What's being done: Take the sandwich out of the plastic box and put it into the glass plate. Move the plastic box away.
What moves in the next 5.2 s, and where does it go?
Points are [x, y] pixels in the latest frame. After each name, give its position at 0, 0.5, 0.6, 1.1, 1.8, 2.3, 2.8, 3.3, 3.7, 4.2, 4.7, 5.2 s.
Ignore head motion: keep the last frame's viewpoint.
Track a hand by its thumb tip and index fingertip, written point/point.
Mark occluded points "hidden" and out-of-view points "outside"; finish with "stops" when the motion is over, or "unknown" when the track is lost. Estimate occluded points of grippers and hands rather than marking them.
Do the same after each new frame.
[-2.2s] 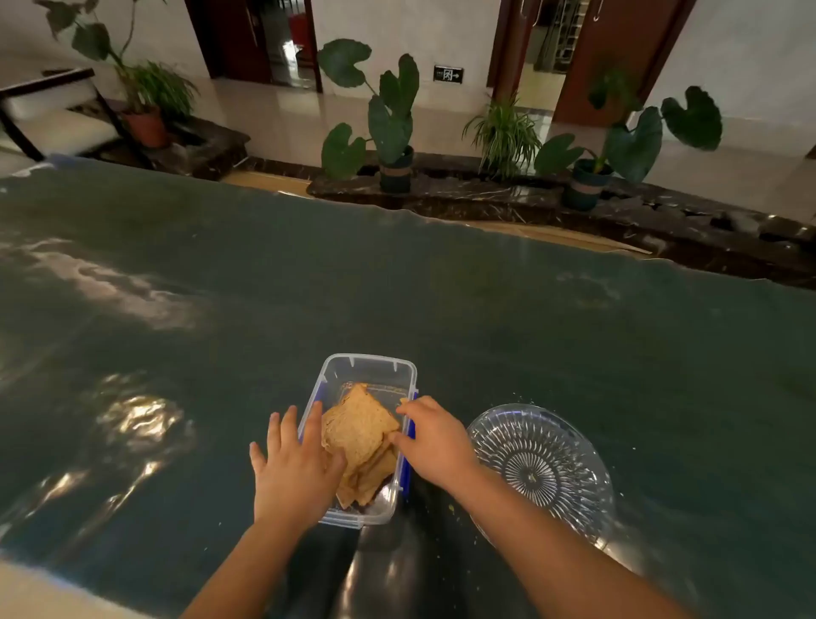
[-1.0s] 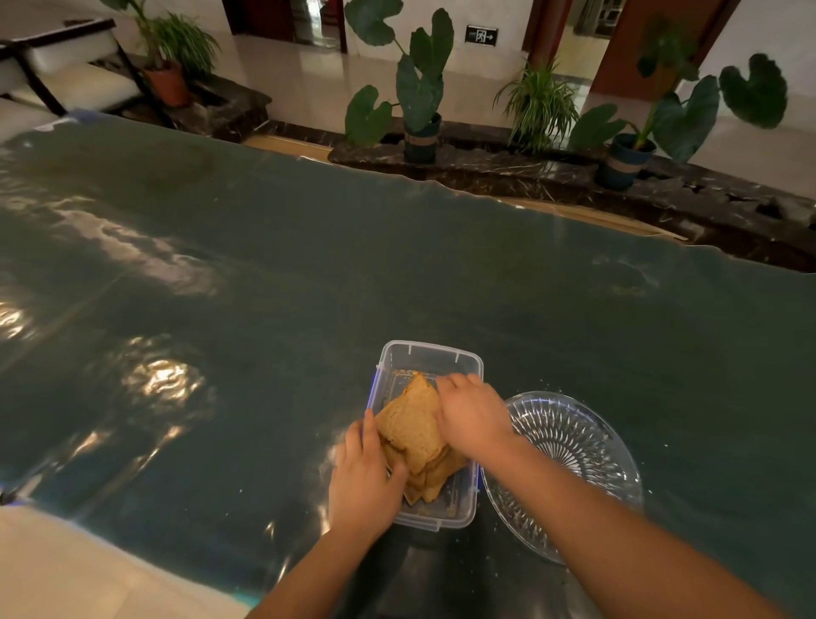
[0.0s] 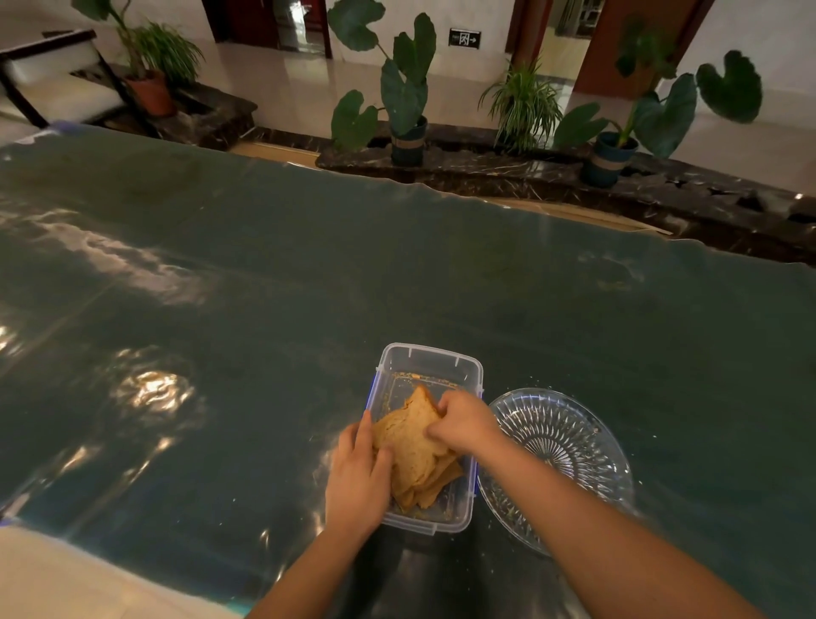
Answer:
clear plastic box with blue clips: [423, 437] [423, 438] [422, 437] [423, 437] [423, 436] [423, 437] [422, 436] [420, 436] [419, 435] [392, 417] [379, 410] [379, 410]
slice of brown bread: [412, 434] [447, 410] [487, 391] [560, 464] [558, 476] stops
slice of brown bread: hidden [450, 427] [486, 409] [541, 480] [539, 498] stops
slice of brown bread: hidden [420, 459] [420, 459] [420, 459] [420, 459] [416, 456] [417, 459] [493, 406] [550, 461] [551, 461] [554, 457] [559, 455]
slice of brown bread: hidden hidden [434, 466] [434, 466] [434, 466] [429, 469] [425, 474] [503, 413] [552, 470] stops
left hand: [385, 439]/[370, 405] [378, 430]/[371, 407] [381, 430]/[370, 406] [391, 436]/[370, 405] [392, 438]/[372, 404] [389, 443]/[367, 405] [388, 437]/[366, 405] [377, 439]/[371, 405] [358, 434]/[375, 404] [330, 399]/[354, 374] [425, 422]/[427, 395] [530, 458]/[527, 439]
right hand: [426, 430]/[434, 424] [465, 404]/[468, 385] [501, 391]/[508, 373] [576, 468]/[580, 451] [525, 430]/[530, 401] [411, 438]/[427, 408] [398, 437]/[412, 419] [516, 381]/[535, 369] [570, 439]/[583, 429] [574, 441]/[593, 424] [576, 448]/[592, 434] [576, 450]/[591, 434]

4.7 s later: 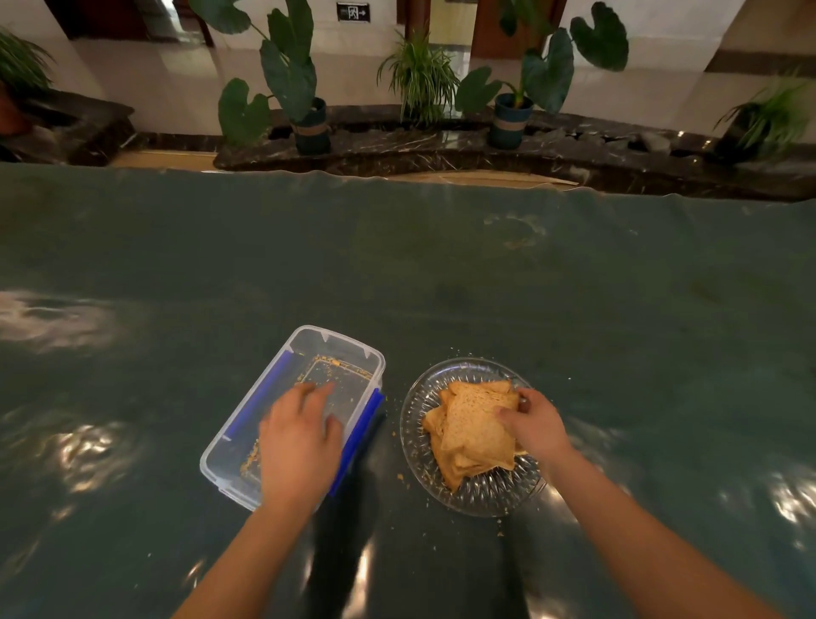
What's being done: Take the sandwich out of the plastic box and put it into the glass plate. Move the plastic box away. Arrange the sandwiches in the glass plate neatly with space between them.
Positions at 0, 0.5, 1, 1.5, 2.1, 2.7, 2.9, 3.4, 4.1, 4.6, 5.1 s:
slice of brown bread: [478, 422] [482, 419] [482, 444] [478, 416] [443, 366] [457, 376] stops
slice of brown bread: [482, 435] [484, 434] [483, 453] [485, 431] [484, 444] [524, 430] [511, 405] [499, 399] [501, 404] stops
left hand: [337, 422]/[337, 393] [453, 430]/[451, 411] [459, 442]/[459, 429] [463, 414]/[459, 409] [432, 366]/[424, 363] [445, 386]/[437, 383] [449, 394]/[442, 396] [439, 409]/[433, 398] [441, 412]/[427, 401] [440, 434]/[429, 415] [430, 441]/[430, 420]
right hand: [497, 408]/[512, 391] [498, 410]/[511, 391] [496, 439]/[511, 419] [498, 394]/[506, 384] [499, 418]/[500, 410] [532, 420]/[540, 409] [518, 396]/[525, 384] [517, 388]/[522, 378] [525, 409]/[537, 403] [533, 426]/[542, 421] [495, 466]/[514, 462]

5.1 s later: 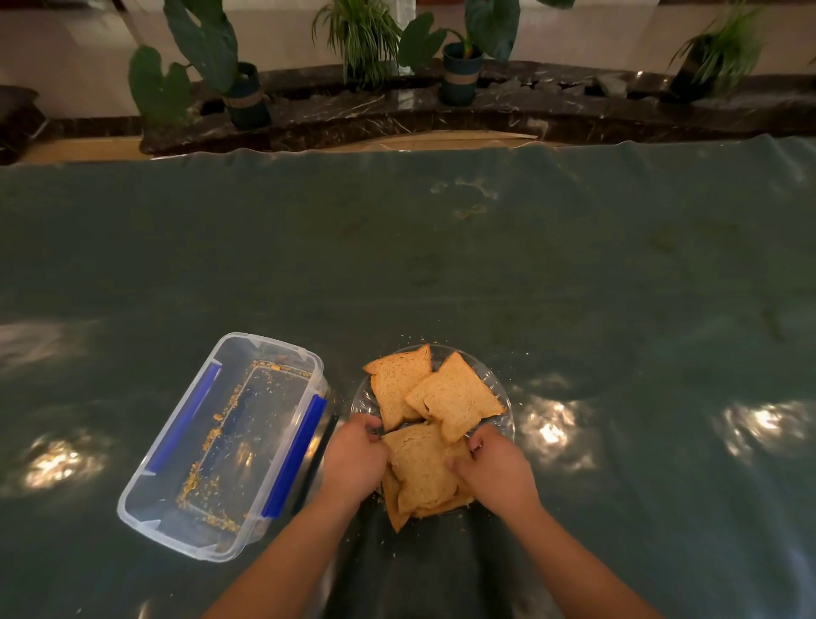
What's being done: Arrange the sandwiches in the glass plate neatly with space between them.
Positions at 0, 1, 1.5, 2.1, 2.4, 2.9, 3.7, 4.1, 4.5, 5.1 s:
slice of brown bread: [425, 466] [415, 471] [408, 460] [452, 458] [448, 459] [444, 462] [439, 478] stops
slice of brown bread: [409, 485] [384, 480] [383, 479] [384, 462] [374, 457] [363, 457] [402, 433] stops
left hand: [380, 444]/[380, 421] [370, 440]/[365, 411] [360, 444]/[354, 416] [359, 431]/[347, 401] [355, 425]/[345, 393] [341, 424]/[333, 393] [365, 417]/[358, 391] [358, 424]/[342, 399] [367, 417]/[344, 391] [367, 425]/[344, 390]
right hand: [451, 461]/[471, 455] [447, 477]/[453, 486] [436, 457]/[442, 462] [476, 460]/[484, 465] [477, 461]/[490, 464] [475, 450]/[484, 436] [481, 461]/[484, 452] [475, 456]/[476, 444] [471, 453]/[479, 447] [472, 452]/[480, 450]

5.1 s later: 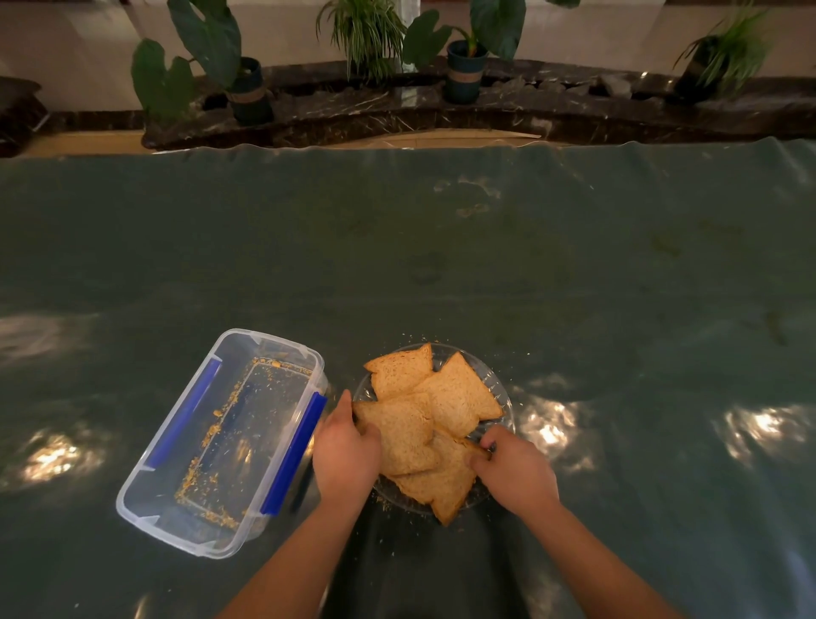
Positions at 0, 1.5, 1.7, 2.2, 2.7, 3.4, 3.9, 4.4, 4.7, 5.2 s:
slice of brown bread: [458, 394] [467, 406] [463, 409] [467, 413] [472, 420] [476, 418] [475, 420] [474, 419] [472, 411] [473, 408]
left hand: [367, 422]/[344, 388] [382, 442]/[363, 402] [373, 434]/[363, 410] [367, 413]/[368, 390] [373, 409]/[367, 386] [383, 454]/[372, 418] [437, 533]/[390, 421] [426, 527]/[388, 424] stops
right hand: [471, 451]/[479, 449] [496, 407]/[499, 386] [483, 391]/[468, 367] [485, 399]/[479, 373] [492, 406]/[485, 382] [477, 463]/[480, 467] [469, 475]/[476, 483] [488, 458]/[499, 424] [500, 447]/[501, 417] [491, 444]/[494, 422]

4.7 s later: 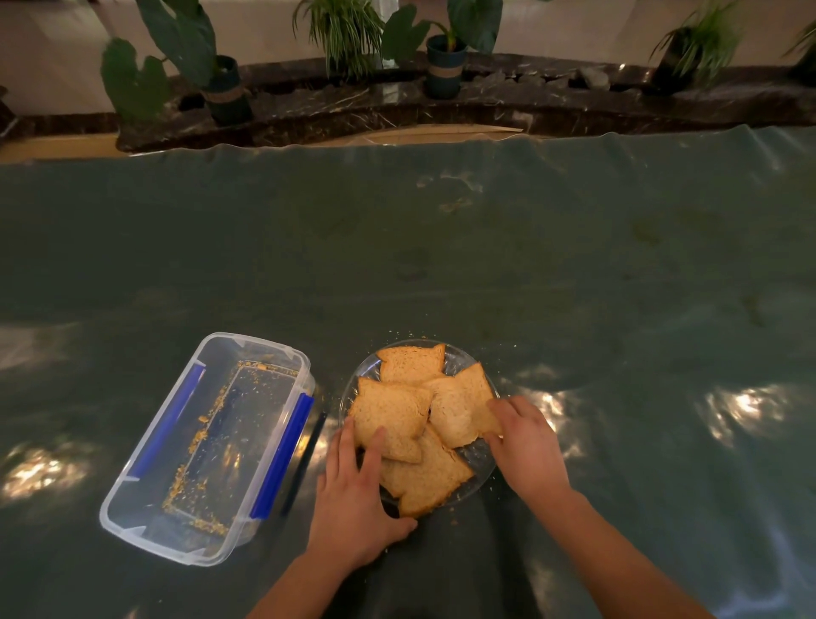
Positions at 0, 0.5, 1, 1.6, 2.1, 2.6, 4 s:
left hand: [416, 520]/[377, 422] [419, 517]/[378, 423] [423, 518]/[382, 420] [375, 457]/[344, 413] [414, 507]/[355, 417] [396, 478]/[354, 416] [397, 472]/[363, 415]
right hand: [491, 440]/[491, 410] [482, 437]/[484, 415] [474, 450]/[478, 446] [469, 465]/[501, 432] [461, 476]/[508, 413] [494, 457]/[489, 442] [505, 440]/[491, 410]

